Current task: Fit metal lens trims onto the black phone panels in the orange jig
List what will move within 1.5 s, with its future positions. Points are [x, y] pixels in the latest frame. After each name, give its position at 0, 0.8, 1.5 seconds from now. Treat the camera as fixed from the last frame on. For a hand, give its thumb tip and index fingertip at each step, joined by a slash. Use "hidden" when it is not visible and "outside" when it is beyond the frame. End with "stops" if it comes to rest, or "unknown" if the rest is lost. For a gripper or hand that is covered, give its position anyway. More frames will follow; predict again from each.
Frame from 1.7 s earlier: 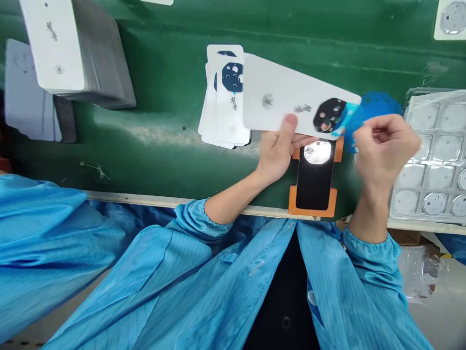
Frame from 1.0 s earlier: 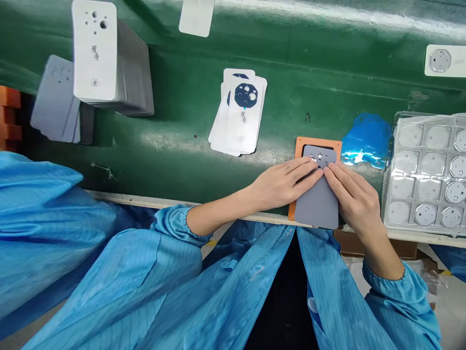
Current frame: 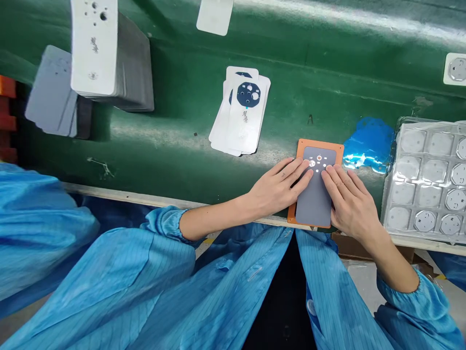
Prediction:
white and grey phone back panel: [315, 187] [380, 171] [379, 170]
left hand: [295, 187]/[314, 175] [345, 159]/[350, 144] [349, 167]/[351, 152]
right hand: [332, 199]/[321, 172] [381, 180]/[377, 176] [376, 182]/[376, 179]

